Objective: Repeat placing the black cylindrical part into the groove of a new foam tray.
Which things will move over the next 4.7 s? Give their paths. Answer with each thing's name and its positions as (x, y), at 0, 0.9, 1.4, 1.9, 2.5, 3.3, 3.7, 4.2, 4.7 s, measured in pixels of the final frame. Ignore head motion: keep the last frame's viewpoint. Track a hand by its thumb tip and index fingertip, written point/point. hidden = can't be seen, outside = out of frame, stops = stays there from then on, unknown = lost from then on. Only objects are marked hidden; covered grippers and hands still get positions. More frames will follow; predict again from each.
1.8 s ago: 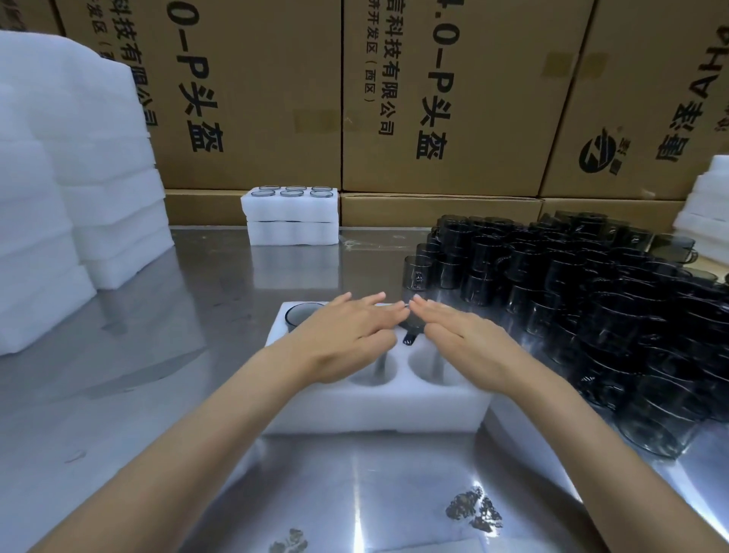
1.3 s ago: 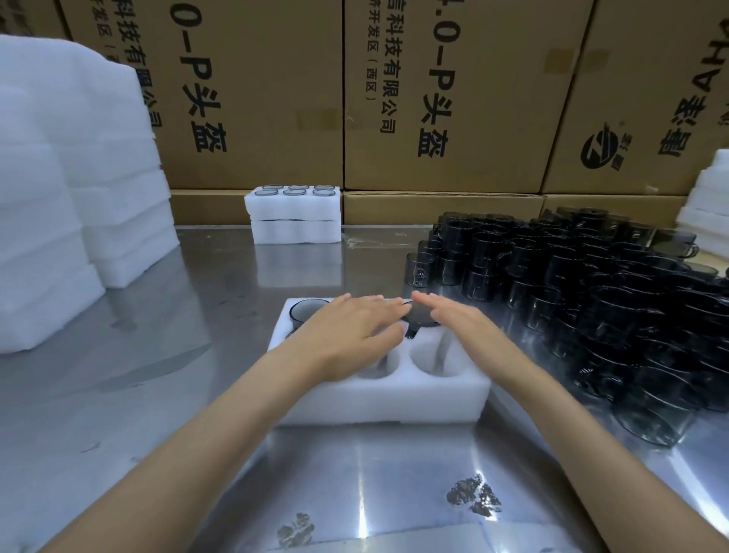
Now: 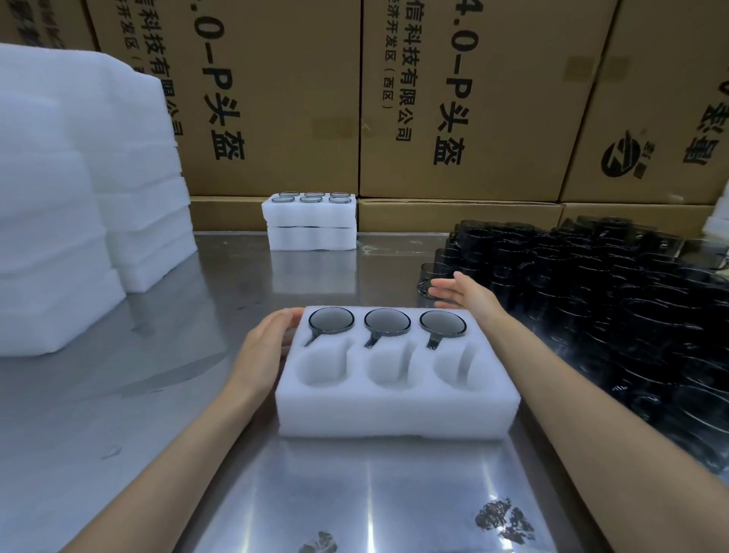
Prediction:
smoky black glass cup: (433, 282) (414, 291) (415, 293) (322, 287) (319, 350) (318, 359) (320, 370) (327, 369) (335, 367)
left hand: (291, 311)/(316, 312) (285, 303)/(314, 315) (284, 302)/(313, 315) (315, 306)/(314, 268) (340, 372)/(309, 345) (338, 378)/(320, 294) (341, 423)/(335, 329) (346, 403)/(344, 364) (345, 392)/(323, 383)
right hand: (453, 275)/(428, 285) (432, 292)/(427, 308) (432, 285)/(430, 290) (363, 285)/(350, 278) (345, 325)/(325, 318) (349, 333)/(324, 285) (335, 371)/(322, 329) (457, 281)/(448, 260) (502, 292)/(513, 269)

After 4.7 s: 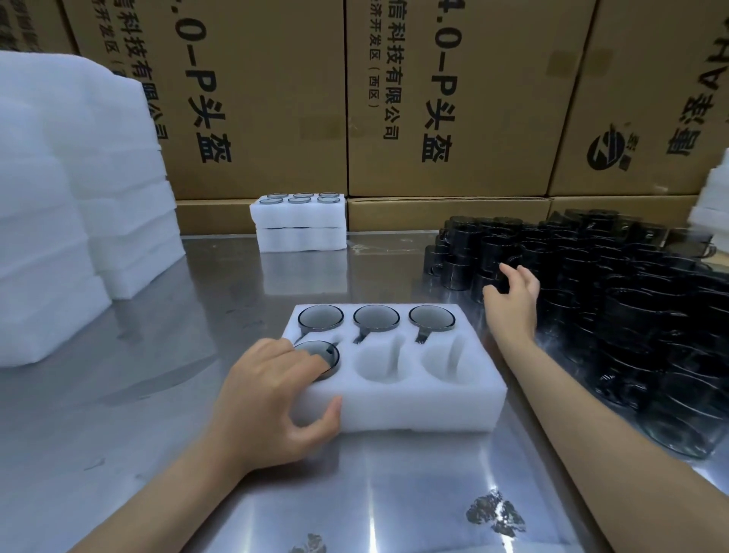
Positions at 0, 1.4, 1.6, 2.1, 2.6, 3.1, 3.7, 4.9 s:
smoky black glass cup: (492, 290) (391, 309) (382, 318) (384, 343) (378, 348) (380, 353) (379, 366) (390, 362)
left hand: (334, 391)/(312, 383) (331, 347)/(332, 339) (372, 356)/(355, 290) (404, 386)/(390, 330) (396, 379)/(368, 348) (383, 391)/(370, 301) (382, 414)/(382, 364) (379, 399)/(383, 380)
right hand: (492, 286)/(501, 263) (419, 282)/(407, 281) (409, 295)/(399, 295) (398, 303)/(378, 304) (410, 304)/(383, 285) (409, 341)/(384, 296) (390, 359)/(364, 335) (588, 310)/(578, 270)

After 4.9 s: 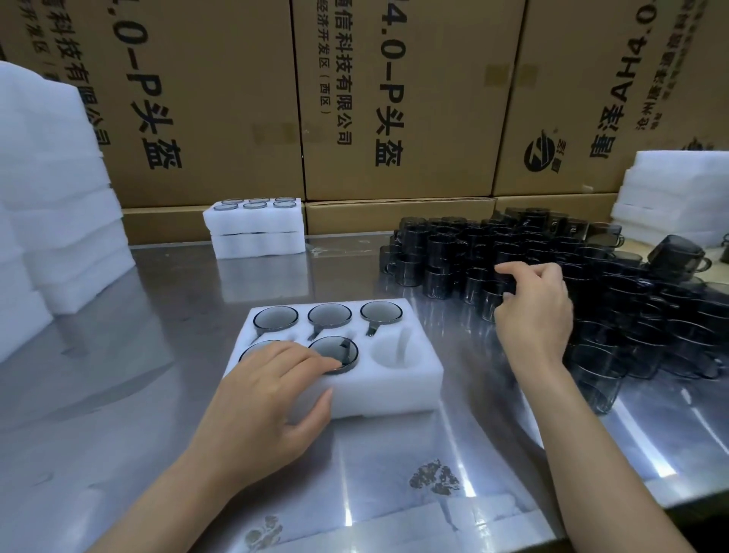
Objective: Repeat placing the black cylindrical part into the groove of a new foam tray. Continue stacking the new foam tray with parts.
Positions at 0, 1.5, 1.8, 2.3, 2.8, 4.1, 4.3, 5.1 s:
white foam tray with six grooves: (336, 358) (336, 358) (336, 358) (336, 358) (336, 358) (273, 258) (259, 247) (239, 182)
smoky black glass cup: (497, 306) (402, 340) (395, 351) (390, 356) (280, 177) stops
left hand: (329, 388)/(334, 371) (360, 381)/(362, 330) (393, 388)/(389, 326) (391, 413)/(380, 356) (379, 412)/(378, 354) (237, 289)/(236, 262) (222, 261)/(216, 246) (291, 318)/(266, 321)
right hand: (514, 297)/(505, 262) (397, 346)/(397, 285) (396, 351)/(376, 298) (386, 358)/(367, 314) (423, 334)/(413, 301) (333, 280)/(333, 280) (308, 259)/(314, 267) (270, 169)/(285, 186)

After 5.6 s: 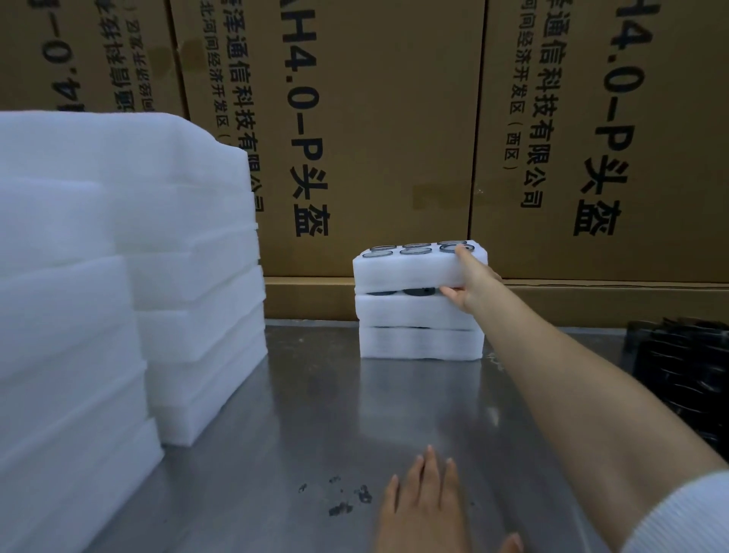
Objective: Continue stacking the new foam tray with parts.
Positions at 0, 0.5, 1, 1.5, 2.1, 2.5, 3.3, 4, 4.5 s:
white foam tray with six grooves: (51, 222) (51, 222) (51, 222) (51, 222) (51, 222) (51, 222) (51, 222) outside outside
left hand: outside/(449, 518) (528, 523)/(471, 485) outside/(469, 507) outside/(461, 502) (516, 526)/(451, 432) (483, 503)/(449, 471) (189, 378)/(183, 246) unknown
right hand: (451, 242)/(470, 266) (470, 281)/(477, 272) (484, 263)/(482, 269) (485, 268)/(485, 271) (485, 267)/(483, 274) (522, 403)/(518, 390) outside outside outside

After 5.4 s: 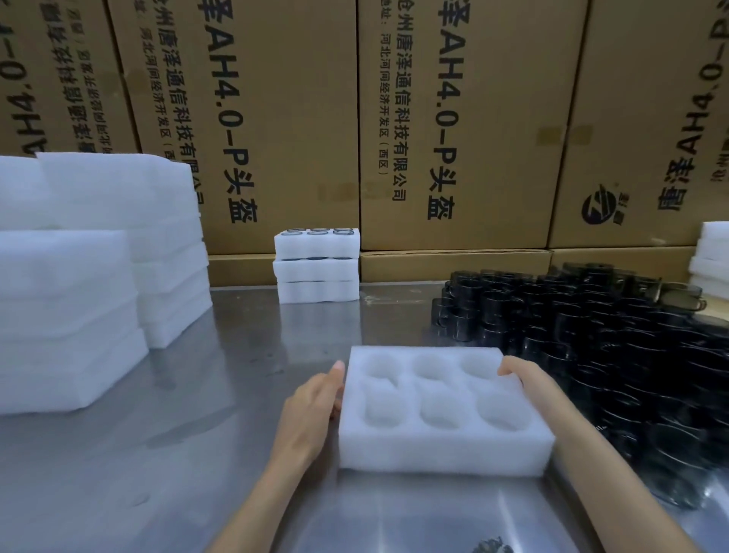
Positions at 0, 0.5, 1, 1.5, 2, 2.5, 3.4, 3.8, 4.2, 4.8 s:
smoky black glass cup: hidden (495, 310) (494, 307) (490, 311) (384, 347) (371, 363) stops
smoky black glass cup: hidden hidden hidden hidden hidden hidden (487, 335) (487, 335) (485, 338) (424, 339)
left hand: (338, 362)/(348, 398) (357, 372)/(342, 348) (352, 370)/(344, 345) (354, 368)/(346, 346) (358, 376)/(350, 347) (355, 383)/(362, 351) (359, 386)/(381, 364) (361, 409)/(387, 375) (355, 402)/(382, 379) (390, 346)/(397, 323)
right hand: (495, 377)/(497, 383) (500, 309)/(502, 286) (485, 321)/(497, 310) (491, 304)/(491, 303) (370, 328)/(383, 324) (347, 349)/(360, 346) (389, 379)/(371, 357) (484, 328)/(473, 313) (476, 336)/(475, 336) (410, 298)/(416, 323)

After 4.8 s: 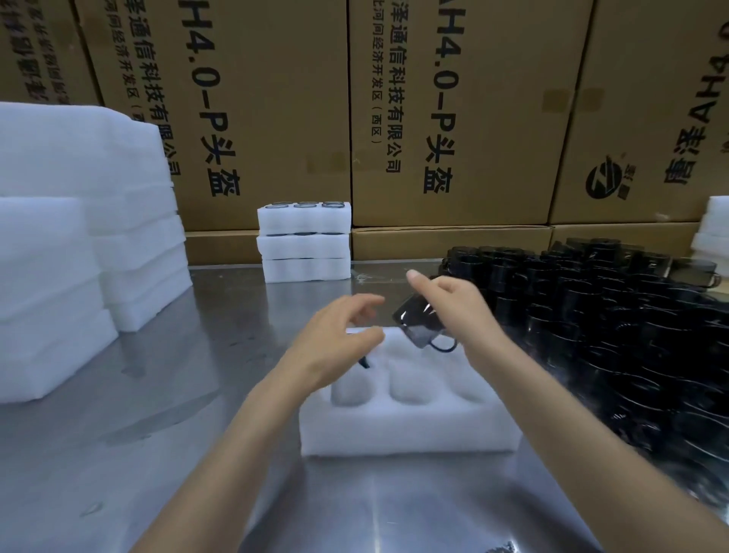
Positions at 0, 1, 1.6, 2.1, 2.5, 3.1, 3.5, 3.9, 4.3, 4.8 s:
smoky black glass cup: (423, 319) (404, 337) (397, 344) (402, 344) (402, 344) (402, 344) (402, 344) (402, 344) (402, 344) hidden
smoky black glass cup: hidden hidden hidden (563, 291) (554, 288) (428, 320) (449, 305) (451, 327) (455, 335) (457, 344)
left hand: (383, 327)/(392, 302) (377, 344)/(393, 299) (380, 352)/(397, 337) (387, 350)/(397, 338) (387, 350)/(396, 335) (389, 354)/(396, 337) (391, 353)/(398, 332) (391, 355)/(397, 331) (391, 353)/(397, 329) (439, 360)/(457, 338)
right hand: (407, 273)/(412, 302) (410, 321)/(396, 294) (409, 349)/(394, 325) (539, 309)/(550, 294) (554, 317)/(550, 279) (414, 309)/(426, 284) (420, 291)/(442, 279) (425, 318)/(436, 306) (447, 288)/(437, 306) (470, 332)/(446, 325)

